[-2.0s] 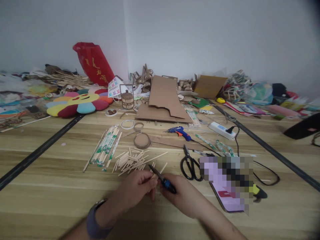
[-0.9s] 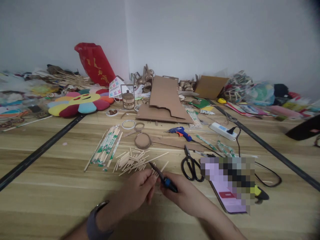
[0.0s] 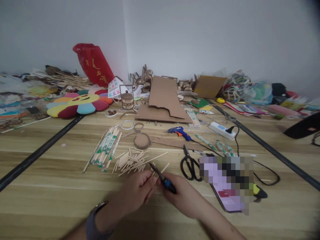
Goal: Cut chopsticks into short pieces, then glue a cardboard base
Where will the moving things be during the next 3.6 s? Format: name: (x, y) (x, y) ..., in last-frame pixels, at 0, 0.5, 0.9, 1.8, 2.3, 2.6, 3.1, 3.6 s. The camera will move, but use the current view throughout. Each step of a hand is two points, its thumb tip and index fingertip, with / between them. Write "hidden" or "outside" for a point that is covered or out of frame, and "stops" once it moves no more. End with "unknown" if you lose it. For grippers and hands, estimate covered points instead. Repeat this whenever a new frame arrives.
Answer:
blue-handled pliers: (164, 181) (164, 176) (172, 168) (164, 173) (165, 172) (177, 173) (164, 183) (166, 174)
partly cut wooden chopstick: (162, 172) (160, 169) (153, 161) (157, 177) (157, 176) (166, 182) (156, 192) (154, 185)
short chopstick piece: (153, 175) (152, 173) hidden hidden hidden (158, 180) hidden hidden
left hand: (159, 175)/(152, 190) (156, 171)/(153, 185) (153, 166)/(152, 177) (150, 179)/(154, 178) unknown
right hand: (166, 190)/(159, 190) (164, 187)/(159, 183) (169, 174)/(164, 171) (163, 177)/(163, 178) (163, 176)/(164, 180) (167, 180)/(169, 183) (163, 191)/(160, 183) (161, 183)/(158, 170)

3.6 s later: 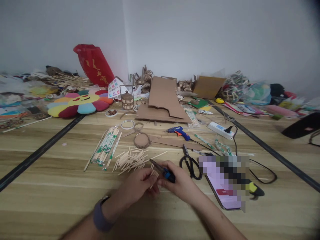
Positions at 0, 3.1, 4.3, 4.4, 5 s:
blue-handled pliers: (166, 173) hidden (161, 170) (161, 170) (168, 166)
long wooden chopstick: (154, 158) (159, 146) (145, 151) (145, 151) (159, 150)
left hand: (159, 174)/(156, 185) (151, 165)/(146, 177) (152, 166)/(154, 172) (154, 168)/(156, 174) (162, 174)/(162, 187)

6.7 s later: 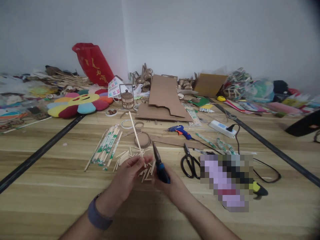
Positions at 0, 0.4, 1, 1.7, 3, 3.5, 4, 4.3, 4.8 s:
blue-handled pliers: (161, 167) (162, 169) (165, 171) (162, 174) stops
long wooden chopstick: (137, 137) (146, 149) (144, 142) (158, 154) (160, 158) (160, 157) (160, 153) (161, 155) (160, 156)
short chopstick piece: hidden (151, 172) (139, 160) (149, 174) (150, 176) (150, 175) stops
left hand: (148, 159)/(149, 161) (155, 166)/(155, 168) (146, 161)/(145, 164) (157, 175)/(156, 180) (158, 177)/(158, 185) (157, 176)/(158, 184) (154, 173)/(154, 177) (157, 173)/(155, 180) (156, 173)/(154, 182)
right hand: (151, 181)/(154, 176) (155, 177)/(157, 167) (166, 183)/(164, 180) (168, 190)/(161, 185) (170, 193)/(156, 184) (169, 191)/(162, 188) (168, 189)/(157, 181) (169, 192)/(157, 181) (169, 192)/(157, 183)

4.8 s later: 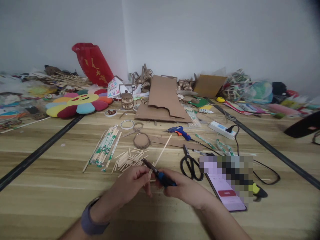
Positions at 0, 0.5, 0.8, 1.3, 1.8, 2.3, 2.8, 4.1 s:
blue-handled pliers: (159, 175) (159, 175) (163, 170) (174, 163) (164, 165) (160, 167) (165, 172) (156, 173)
long wooden chopstick: (159, 157) (161, 156) (154, 141) (156, 147) (167, 163) (172, 163) (164, 170) (153, 158)
left hand: (155, 174)/(153, 184) (153, 174)/(151, 185) (147, 165)/(148, 173) (145, 165)/(144, 175) (148, 176)/(150, 180) (145, 176)/(147, 182) (159, 172)/(156, 183) (158, 175)/(158, 174)
right hand: (168, 194)/(156, 185) (166, 190)/(159, 186) (164, 182)/(157, 174) (168, 164)/(166, 161) (161, 170)/(160, 166) (161, 170)/(159, 167) (161, 176)/(157, 172) (152, 182)/(153, 160)

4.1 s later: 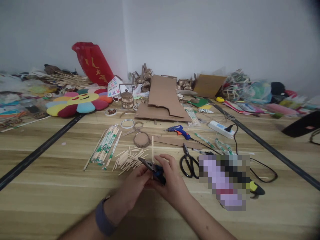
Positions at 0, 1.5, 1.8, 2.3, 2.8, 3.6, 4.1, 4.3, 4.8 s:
blue-handled pliers: (157, 171) (163, 177) (163, 176) (161, 176) (162, 176) (161, 175) (171, 166) (162, 167) (158, 168)
long wooden chopstick: (153, 157) (161, 162) (161, 162) (160, 161) (160, 160) (160, 162) (160, 153) (165, 162) (166, 167)
left hand: (158, 173)/(159, 172) (160, 175)/(159, 184) (160, 175)/(159, 185) (158, 174)/(156, 184) (158, 172)/(155, 182) (155, 172)/(153, 184) (149, 166)/(148, 177) (149, 173)/(152, 177) (148, 178)/(151, 182)
right hand: (153, 180)/(153, 158) (168, 190)/(163, 188) (168, 191)/(164, 189) (167, 187)/(161, 187) (166, 191)/(160, 187) (164, 185)/(156, 183) (167, 167)/(163, 163) (163, 170)/(159, 166) (161, 172)/(160, 170)

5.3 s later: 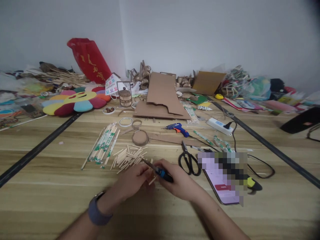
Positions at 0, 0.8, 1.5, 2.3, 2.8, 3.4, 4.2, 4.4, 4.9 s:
long wooden chopstick: (155, 178) (154, 167) (154, 159) (152, 157) (157, 164) stops
left hand: (155, 169)/(152, 179) (160, 178)/(156, 186) (156, 174)/(156, 176) (152, 165)/(148, 173) (157, 170)/(155, 179) (157, 168)/(155, 180) (154, 166)/(149, 179) (153, 165)/(150, 178) (153, 165)/(152, 177)
right hand: (161, 179)/(152, 169) (156, 181)/(149, 163) (153, 179)/(152, 155) (166, 181)/(166, 180) (164, 185)/(162, 183) (163, 186)/(161, 184) (159, 185)/(154, 180) (159, 187)/(154, 180) (161, 188)/(153, 179)

